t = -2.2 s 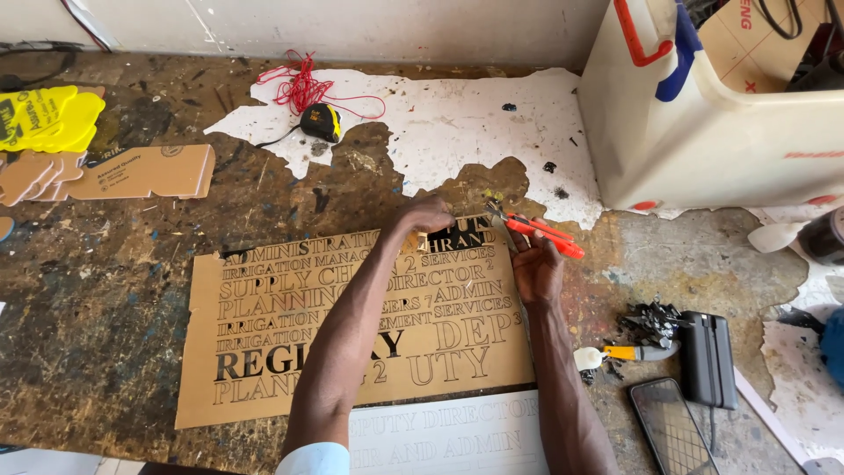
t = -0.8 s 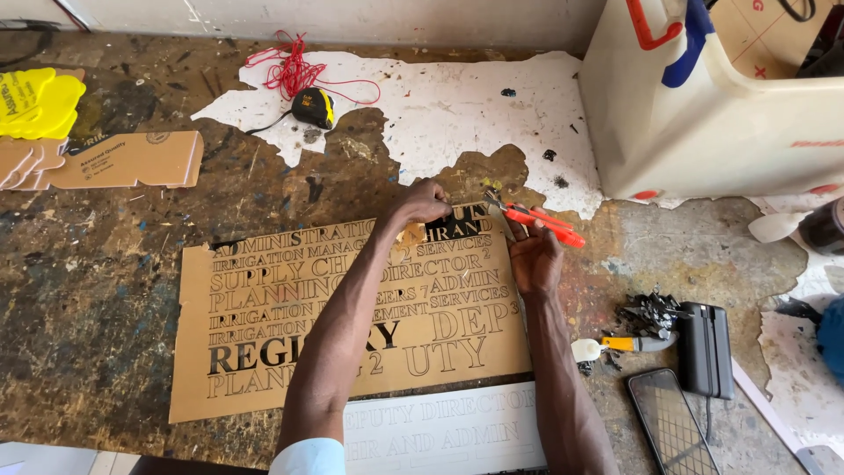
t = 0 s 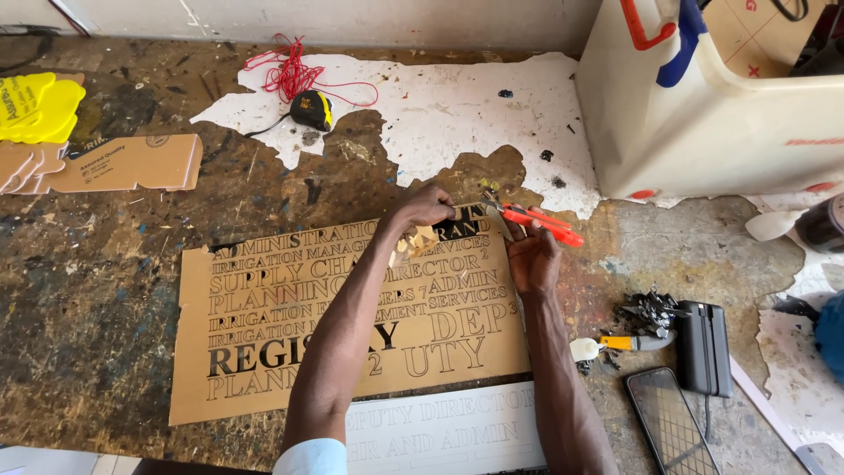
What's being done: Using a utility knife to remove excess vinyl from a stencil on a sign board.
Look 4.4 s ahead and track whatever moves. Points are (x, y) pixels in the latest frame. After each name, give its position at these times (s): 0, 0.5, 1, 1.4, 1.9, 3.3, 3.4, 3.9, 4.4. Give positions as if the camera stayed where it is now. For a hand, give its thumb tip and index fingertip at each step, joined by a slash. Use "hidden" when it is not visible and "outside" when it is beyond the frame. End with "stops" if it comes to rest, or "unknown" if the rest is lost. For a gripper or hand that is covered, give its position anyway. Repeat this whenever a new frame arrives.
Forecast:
orange utility knife: (539, 223) (529, 226) (526, 226) (507, 229) (504, 231) (498, 236) (497, 236) (487, 239) (511, 203)
right hand: (535, 226)/(535, 208) (520, 226)/(529, 210) (507, 230)/(524, 212) (483, 229)/(502, 213) (481, 228)/(495, 216) (474, 232)/(487, 219) (472, 232)/(486, 219) (469, 232)/(481, 220) (472, 212)/(493, 202)

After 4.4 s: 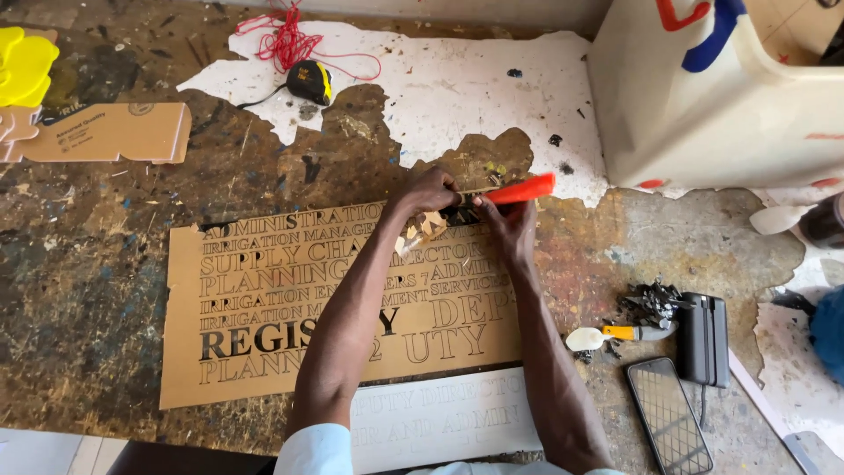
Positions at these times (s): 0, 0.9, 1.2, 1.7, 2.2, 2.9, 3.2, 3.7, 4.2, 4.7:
orange utility knife: (517, 191) (509, 190) (501, 192) (503, 191) (500, 192) (489, 197) (499, 193) (525, 182) (484, 178) (495, 178)
right hand: (476, 200)/(498, 190) (478, 206)/(474, 201) (476, 206)/(471, 203) (476, 206)/(472, 204) (476, 205)/(474, 206) (475, 208)/(471, 210) (477, 205)/(475, 204) (479, 197)/(481, 196) (469, 210)/(470, 209) (473, 208)/(473, 210)

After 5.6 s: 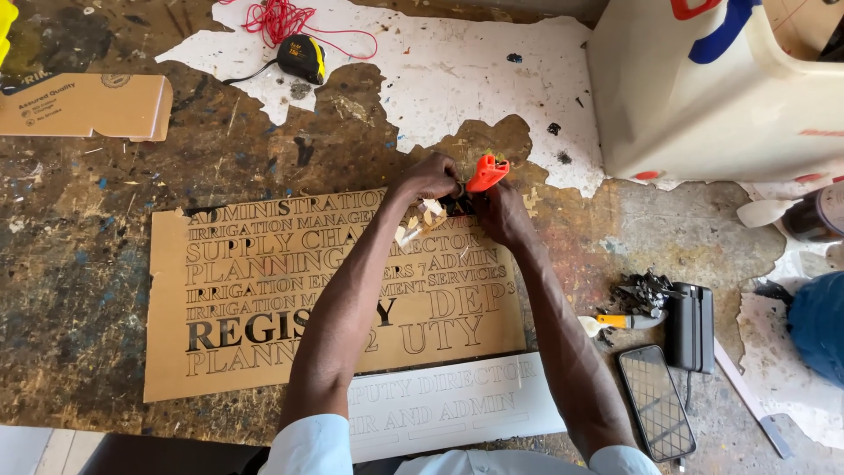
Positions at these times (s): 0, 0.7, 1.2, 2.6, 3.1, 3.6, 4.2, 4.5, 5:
orange utility knife: (487, 174) (485, 177) (514, 163) (487, 145) (493, 151) (496, 151) (487, 159) (487, 156) (487, 148)

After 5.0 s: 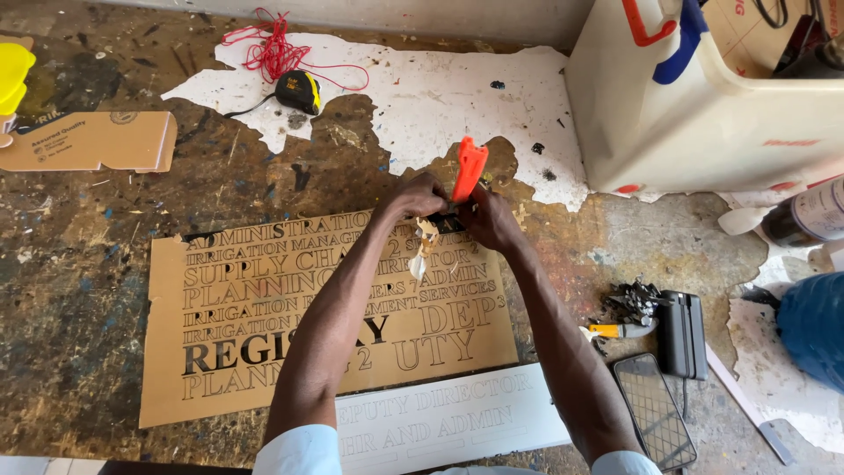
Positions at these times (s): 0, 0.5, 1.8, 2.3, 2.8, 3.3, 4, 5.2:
orange utility knife: (468, 170) (534, 184) (554, 196) (549, 195) (548, 194) (546, 196) (542, 195) (536, 191)
crumpled peeled masking strip: (423, 244) (423, 247) (432, 241) (434, 241) (431, 241) (450, 225) (452, 229) (382, 219)
left hand: (441, 208)/(444, 210) (438, 207)/(441, 211) (434, 207)/(432, 210) (441, 210)/(444, 210) (433, 210)/(433, 212) (439, 213)/(439, 213) (451, 218)/(457, 210) (363, 204)/(360, 183)
right hand: (456, 209)/(464, 207) (485, 202)/(492, 197) (495, 201)/(504, 195) (490, 200)/(497, 197) (490, 202)/(499, 201) (487, 205)/(498, 202) (485, 207)/(494, 202) (481, 208)/(489, 208)

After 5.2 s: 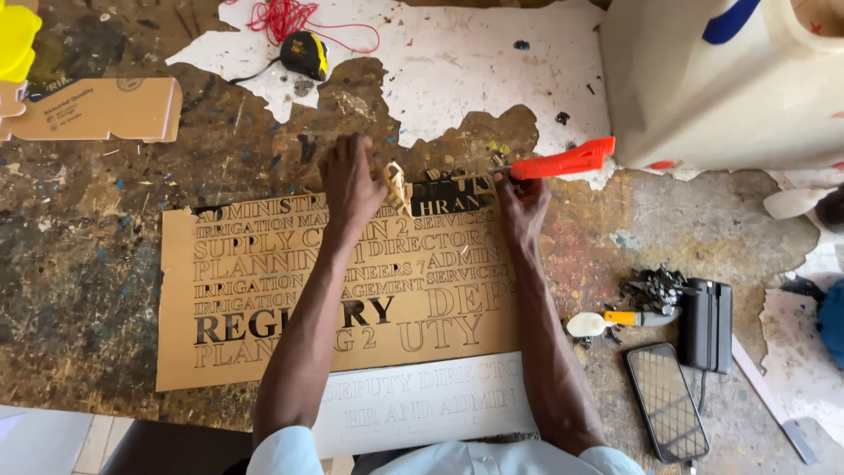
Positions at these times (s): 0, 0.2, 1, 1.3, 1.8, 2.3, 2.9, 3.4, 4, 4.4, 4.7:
orange utility knife: (562, 161) (560, 158) (534, 141) (524, 138) (518, 140) (534, 140) (536, 141) (525, 138) (515, 145) (511, 149) (515, 152)
crumpled peeled masking strip: (397, 187) (427, 192) (435, 205) (441, 204) (441, 206) (442, 206) stops
left hand: (377, 171)/(374, 149) (426, 175)/(435, 170) (470, 189)/(474, 190) (474, 183)/(479, 185) (470, 186)/(477, 188) (474, 181)/(470, 190) (478, 179)/(468, 185) (468, 171)/(470, 183) (472, 170)/(467, 182) (469, 177)/(487, 183) (474, 173)/(485, 185)
right hand: (501, 178)/(509, 178) (499, 180)/(505, 181) (493, 189)/(494, 176) (490, 193)/(488, 178) (487, 191)/(488, 185) (494, 186)/(495, 174) (493, 183)/(497, 173) (490, 187)/(492, 180) stops

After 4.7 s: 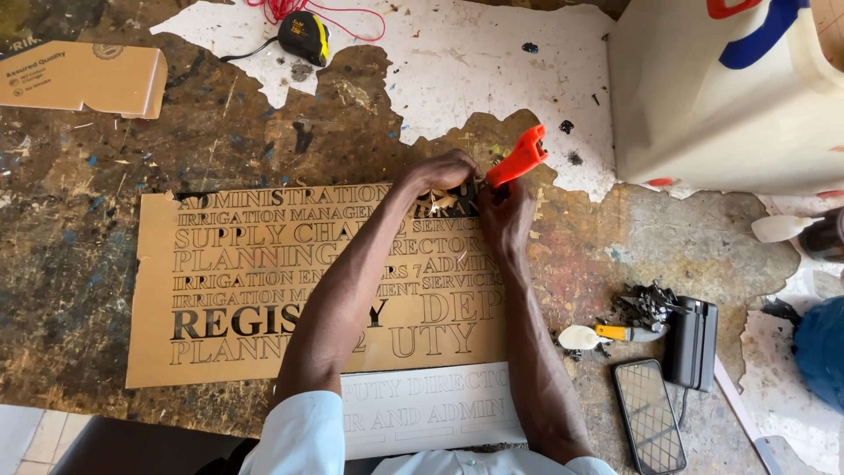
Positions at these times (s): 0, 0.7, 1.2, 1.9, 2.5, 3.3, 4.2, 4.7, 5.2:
orange utility knife: (517, 158) (510, 163) (506, 166) (554, 159) (568, 165) (576, 168) (567, 166) (564, 167) (517, 136)
left hand: (471, 175)/(481, 188) (481, 174)/(470, 186) (484, 176)/(469, 184) (480, 178)/(470, 188) (470, 181)/(469, 177) (471, 179)/(475, 180) (475, 179)/(482, 168) (465, 177)/(467, 181) (478, 163)/(468, 174)
right hand: (485, 191)/(488, 191) (483, 199)/(488, 195) (481, 202)/(487, 197) (497, 191)/(504, 181) (508, 189)/(517, 181) (512, 186)/(523, 183) (512, 190)/(520, 186) (505, 190)/(511, 182) (486, 196)/(486, 182)

